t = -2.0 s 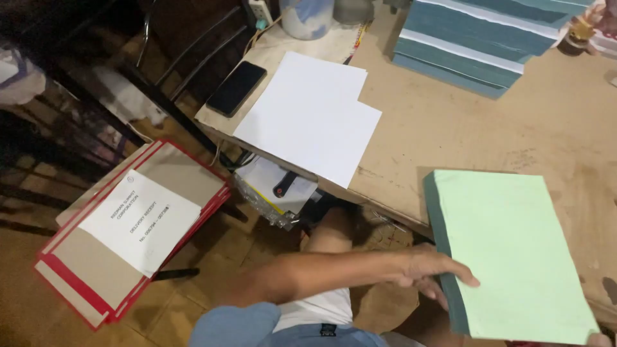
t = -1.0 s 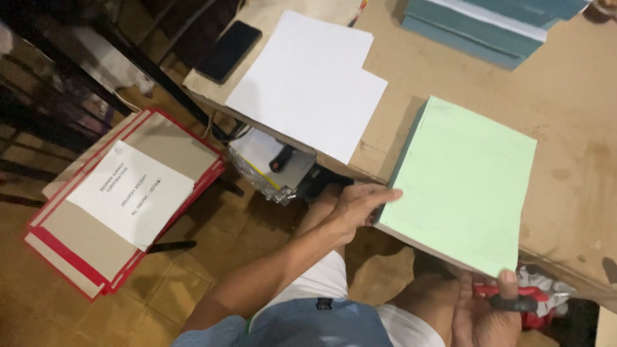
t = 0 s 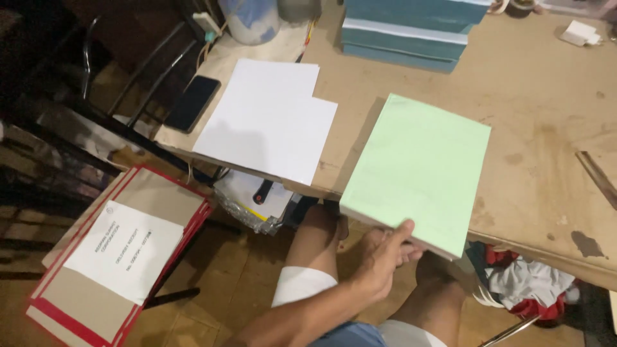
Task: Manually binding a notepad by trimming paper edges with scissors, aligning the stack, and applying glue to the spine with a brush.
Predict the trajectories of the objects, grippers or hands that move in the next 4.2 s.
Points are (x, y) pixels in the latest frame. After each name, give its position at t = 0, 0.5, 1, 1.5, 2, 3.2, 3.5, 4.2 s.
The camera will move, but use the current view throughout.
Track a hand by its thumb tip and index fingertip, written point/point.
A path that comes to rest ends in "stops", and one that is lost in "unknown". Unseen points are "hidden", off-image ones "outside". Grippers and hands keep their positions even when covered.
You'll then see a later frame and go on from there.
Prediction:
green paper notepad: (417, 173) (416, 180) (422, 193) (417, 191) (419, 191) (420, 195) (419, 194) (410, 193)
red and black scissors: (470, 325) outside (432, 331) (446, 324) (446, 324) (446, 314) (433, 319) (438, 322)
left hand: (413, 224)/(412, 239) (427, 248)/(421, 234) (427, 264)/(427, 264) (431, 272)/(429, 274) (435, 272)/(431, 273) (439, 269)/(435, 263) (439, 268)/(431, 262) (411, 264)/(416, 269)

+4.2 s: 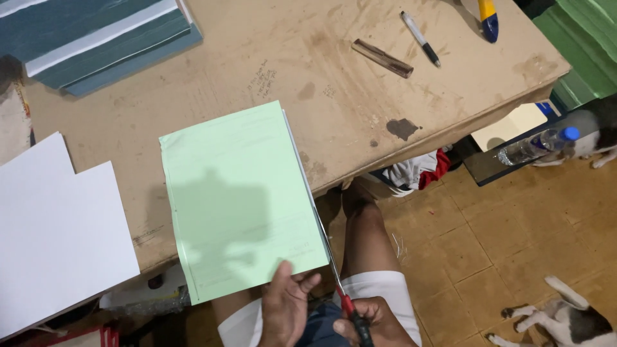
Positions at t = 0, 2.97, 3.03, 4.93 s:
red and black scissors: (341, 291) (336, 297) (335, 297) (354, 218)
right hand: (332, 324)/(357, 335) (319, 331)/(316, 324) (317, 329)/(315, 323) (328, 241)/(327, 223)

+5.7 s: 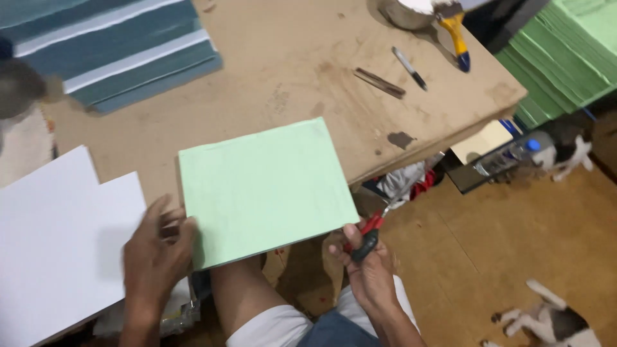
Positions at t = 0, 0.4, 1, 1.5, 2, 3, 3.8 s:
green paper notepad: (265, 191) (266, 190) (278, 204) (277, 206) (275, 206) (277, 212) (273, 220)
red and black scissors: (381, 217) (397, 270) (377, 289) (373, 285) (371, 291) (378, 291) (395, 319)
left hand: (196, 219)/(175, 198) (309, 253)/(316, 233) (333, 248)/(332, 248) (339, 250)/(341, 252) (335, 251)/(336, 253) (312, 252)/(298, 238) (305, 263)/(303, 256)
right hand: (350, 230)/(358, 223) (378, 287)/(379, 283) (392, 326)/(373, 332) (385, 319)/(367, 326) (364, 321)/(379, 332) (381, 320)/(383, 335) outside

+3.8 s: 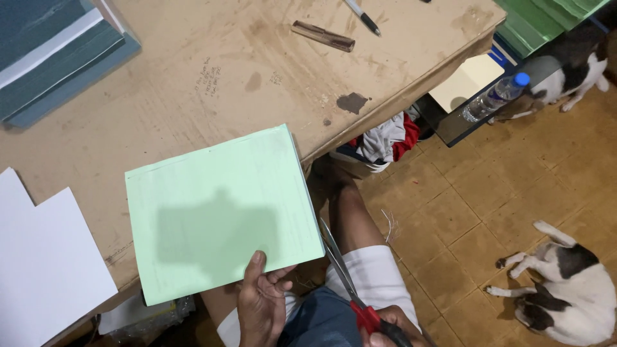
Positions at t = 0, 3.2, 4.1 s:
green paper notepad: (224, 213) (237, 253) (228, 219)
red and black scissors: (357, 301) (333, 250) (336, 161)
left hand: (260, 254)/(262, 245) (274, 298)/(292, 285) (220, 274)/(226, 249)
right hand: (366, 334)/outside (335, 300)/(336, 290) (302, 179)/(310, 171)

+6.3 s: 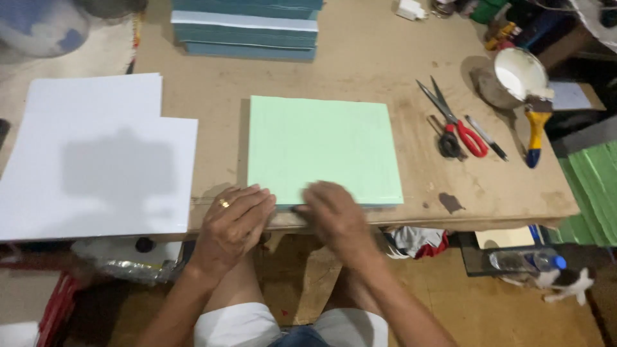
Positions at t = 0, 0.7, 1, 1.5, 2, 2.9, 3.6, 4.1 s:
white paper sheet: (96, 176) (96, 176) (118, 180) (129, 145) (343, 122) (359, 119) (359, 122) (348, 130)
left hand: (275, 206)/(274, 205) (142, 247)/(124, 172) (97, 240)/(103, 173) (64, 181)/(73, 161) (226, 243)/(178, 287) (246, 208)/(237, 209) (246, 208)/(236, 207) (247, 212)/(243, 208)
right hand: (299, 210)/(301, 196) (372, 213)/(389, 186) (374, 213)/(390, 183) (336, 220)/(352, 199) (398, 194)/(406, 224) (401, 142)/(403, 134) (398, 143)/(398, 136) (385, 143)/(386, 131)

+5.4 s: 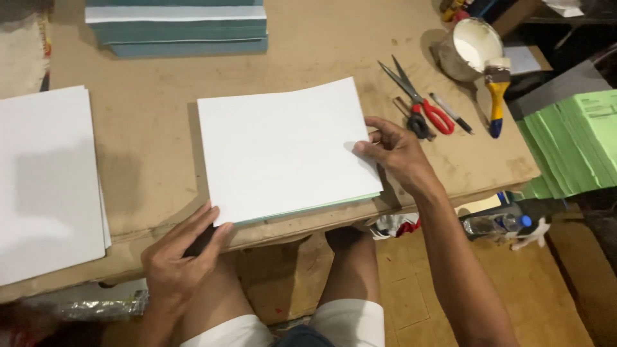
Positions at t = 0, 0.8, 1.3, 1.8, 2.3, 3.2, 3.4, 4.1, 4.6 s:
left hand: (230, 229)/(215, 211) (227, 227)/(213, 211) (229, 227)/(217, 213) (239, 226)/(235, 218) (304, 214)/(310, 210) (238, 221)/(234, 219) (238, 221)/(237, 218) (233, 227)/(224, 215) (226, 225)/(212, 209)
right hand: (358, 146)/(360, 123) (367, 156)/(373, 135) (373, 200)/(369, 190) (381, 199)/(369, 194) (375, 200)/(365, 197) (313, 217)/(300, 211) (357, 211)/(359, 199) (432, 165)/(428, 166) (418, 117)/(418, 107)

